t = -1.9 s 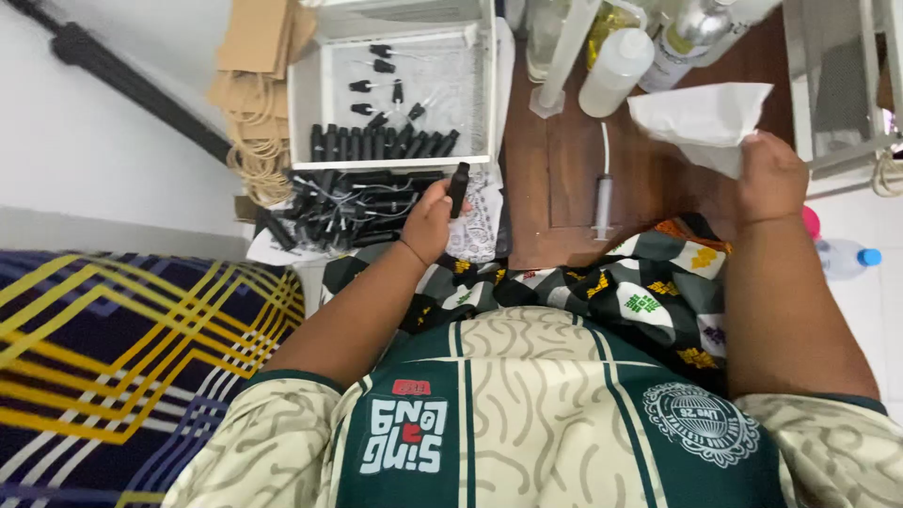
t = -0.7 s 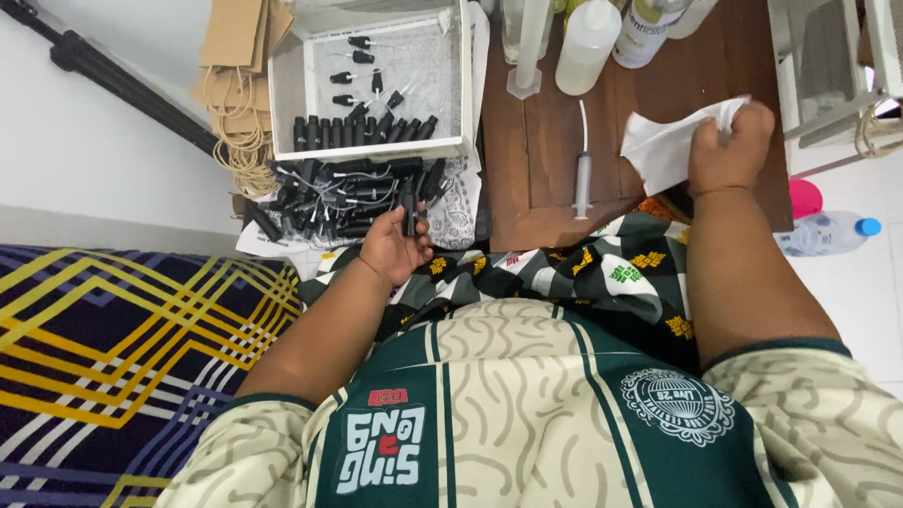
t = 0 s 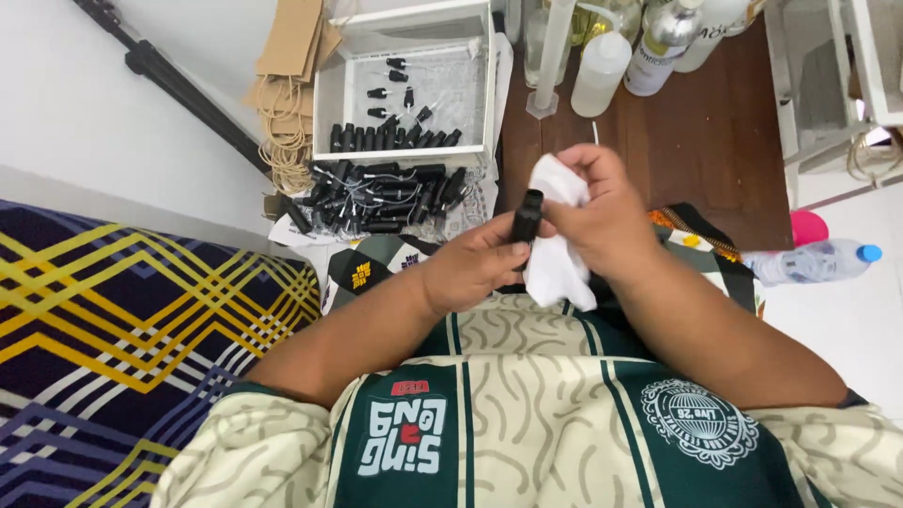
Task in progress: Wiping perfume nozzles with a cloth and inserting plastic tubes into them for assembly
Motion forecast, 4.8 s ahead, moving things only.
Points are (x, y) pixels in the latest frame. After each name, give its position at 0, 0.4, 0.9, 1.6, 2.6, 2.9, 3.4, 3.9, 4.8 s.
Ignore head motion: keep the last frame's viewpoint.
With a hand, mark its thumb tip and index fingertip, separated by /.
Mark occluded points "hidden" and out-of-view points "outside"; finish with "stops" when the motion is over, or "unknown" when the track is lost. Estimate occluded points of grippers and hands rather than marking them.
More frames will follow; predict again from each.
white tissue cloth: (556, 240) (561, 255) (522, 261) (552, 323) (588, 260) (578, 257) stops
small black perfume bottle: (526, 220) (503, 238) hidden hidden (578, 223) (565, 228) stops
left hand: (523, 249)/(541, 226) (513, 251)/(527, 245) (518, 235)/(553, 242) (532, 302)/(524, 250) (400, 138)/(397, 130) (433, 123)/(422, 112) (428, 113)/(428, 106) (456, 142)/(446, 128) (383, 102)/(390, 83)
right hand: (541, 207)/(572, 158) (577, 223)/(567, 212) (525, 364)/(500, 287) (554, 317)/(545, 287) (590, 240)/(583, 227) (576, 240)/(569, 231) stops

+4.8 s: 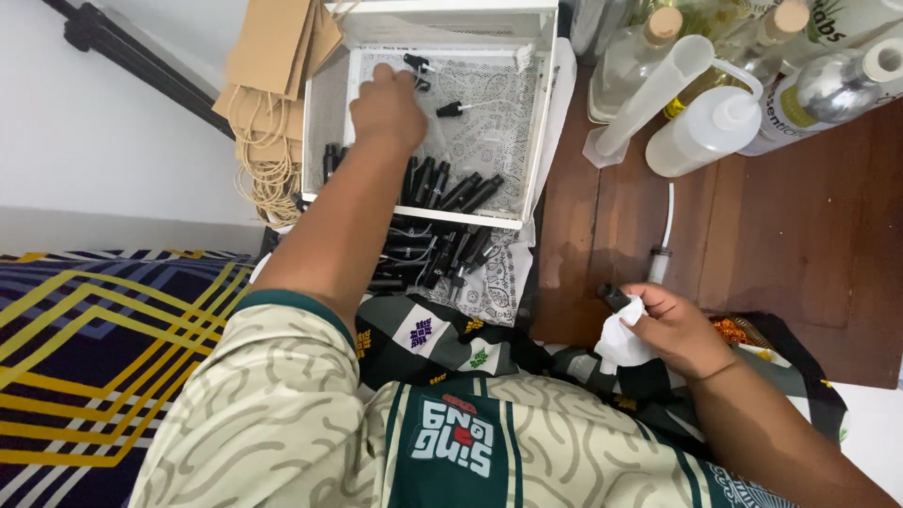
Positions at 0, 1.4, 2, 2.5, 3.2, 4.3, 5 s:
small black perfume bottle: (483, 193) (483, 193) (483, 193) (483, 193) (483, 193) (465, 166) (454, 184)
black spray nozzle with tube: (449, 109) (449, 109) (449, 109) (449, 109) (435, 104) (429, 108) (429, 108)
left hand: (396, 115)/(407, 84) (476, 174)/(465, 161) (406, 74)/(397, 63) (418, 143)/(399, 129) (445, 128)/(439, 129) (469, 173)/(453, 146) (437, 150)/(433, 139)

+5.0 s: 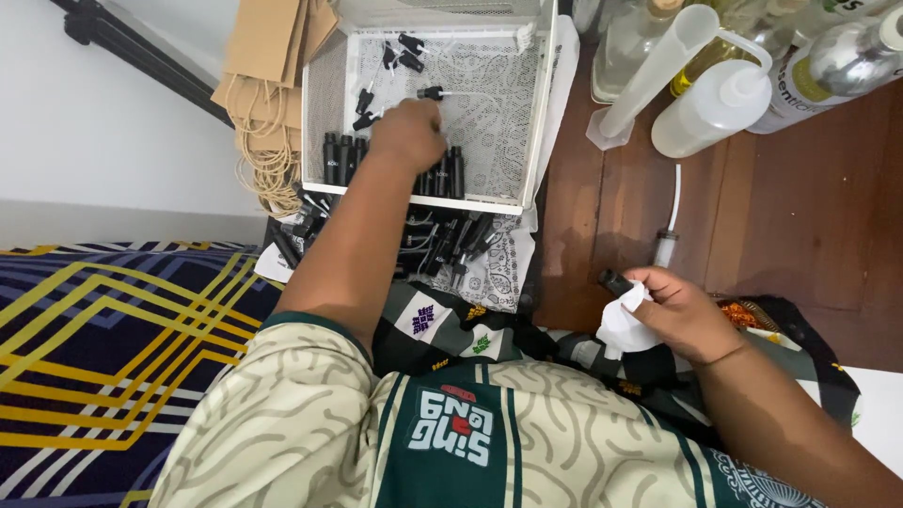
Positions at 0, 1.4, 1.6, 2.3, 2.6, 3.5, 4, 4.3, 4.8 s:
white tissue cloth: (625, 322) (624, 322) (624, 322) (630, 307) (646, 223) (660, 309) (576, 320) (572, 315) (539, 346)
small black perfume bottle: (615, 285) (615, 284) (615, 283) (629, 265) (630, 189) (554, 370) (541, 385) (542, 389) (545, 395)
small black perfume bottle: (457, 172) (478, 176) (478, 174) (464, 174) stops
left hand: (440, 137)/(435, 127) (486, 157)/(473, 132) (493, 165)/(484, 144) (471, 112)/(453, 86) (593, 190)/(593, 147) (570, 304)/(577, 320) (545, 305)/(573, 317) (536, 291)/(572, 299) (528, 308)/(578, 287)
right hand: (629, 302)/(624, 285) (628, 300)/(622, 285) (627, 300)/(623, 285) (635, 285)/(632, 267) (642, 223)/(659, 184) (584, 438)/(564, 333) (550, 490)/(518, 378) (551, 501)/(509, 396) outside/(535, 386)

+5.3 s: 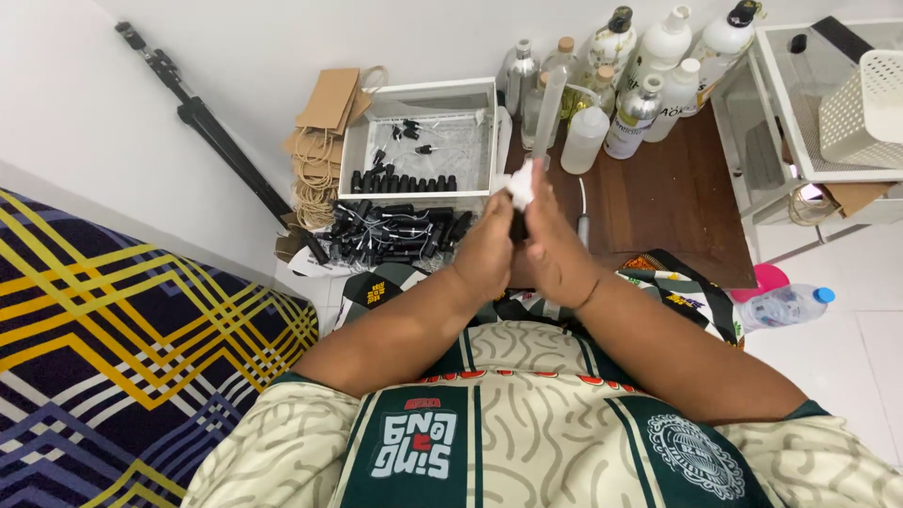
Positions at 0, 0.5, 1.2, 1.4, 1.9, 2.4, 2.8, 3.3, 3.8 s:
white tissue cloth: (521, 185) (517, 185) (519, 195) (529, 196) (539, 231) (611, 240) (603, 248) (601, 246) (600, 224)
small black perfume bottle: (518, 224) (519, 227) (513, 236) (512, 239) (509, 243) (420, 161) (466, 186) hidden hidden
left hand: (505, 200)/(526, 189) (512, 194)/(507, 179) (507, 198)/(515, 198) (510, 215)/(515, 212) (512, 224)/(521, 221) (428, 169)/(418, 155) (464, 190)/(464, 183) (460, 189)/(458, 180) (498, 141)/(506, 143)
right hand: (536, 247)/(528, 168) (551, 256)/(529, 189) (522, 281)/(506, 213) (529, 262)/(519, 210) (548, 226)/(543, 213) (618, 230)/(623, 231) (610, 234)/(615, 236) (607, 234)/(611, 236) (611, 216)/(614, 215)

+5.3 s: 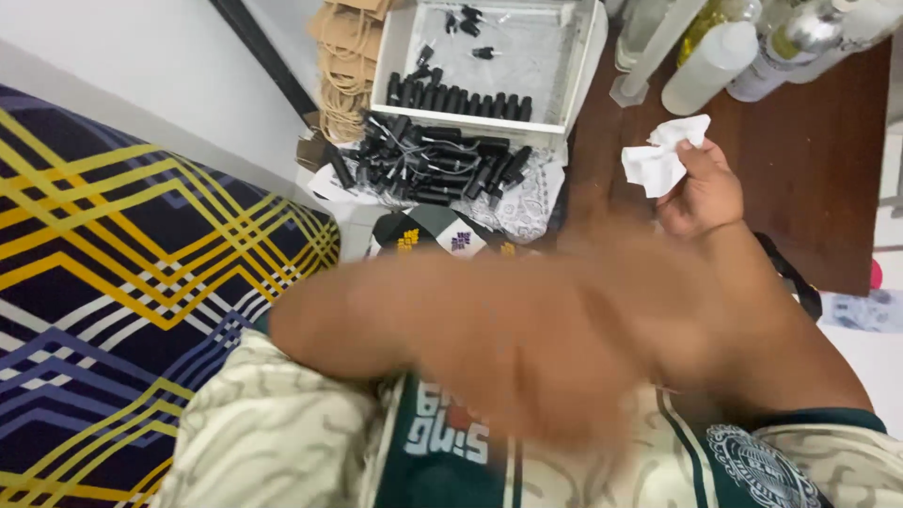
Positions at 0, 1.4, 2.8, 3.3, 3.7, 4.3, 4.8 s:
white tissue cloth: (662, 157) (653, 182) (632, 225) (640, 190) (609, 168) (612, 196) (636, 192)
small black perfume bottle: hidden (611, 192) hidden (591, 229) (567, 214) (567, 164) (517, 113)
left hand: (546, 186)/(588, 230) (610, 200)/(635, 174) (607, 225)/(618, 207) (600, 210)/(611, 199) (577, 193)/(590, 185) (575, 147)/(574, 140) (526, 112)/(514, 107)
right hand: (679, 142)/(688, 140) (624, 268)/(655, 193) (613, 348)/(614, 249) (638, 286)/(635, 197) (601, 232)/(606, 179) (636, 196)/(636, 190) (648, 180)/(657, 184)

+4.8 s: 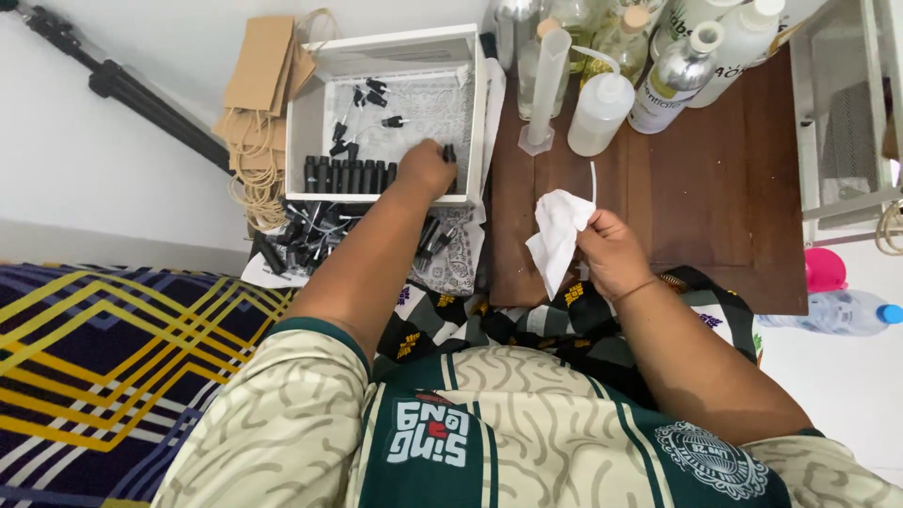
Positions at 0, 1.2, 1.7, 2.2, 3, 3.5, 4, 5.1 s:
white tissue cloth: (559, 234) (471, 200) (457, 195) (479, 221) (573, 221) (574, 218) (568, 214) (536, 259)
small black perfume bottle: (450, 159) hidden hidden hidden (452, 179) stops
small black perfume bottle: hidden hidden hidden hidden hidden hidden (464, 204) (513, 271)
left hand: (454, 161)/(443, 156) (458, 195)/(459, 185) (442, 187)/(442, 191) (470, 212)/(470, 203) (450, 243)/(443, 220) (437, 246)/(429, 228) (473, 219)/(461, 195) (518, 253)/(525, 243)
right hand: (568, 221)/(577, 224) (657, 319)/(677, 313) unknown

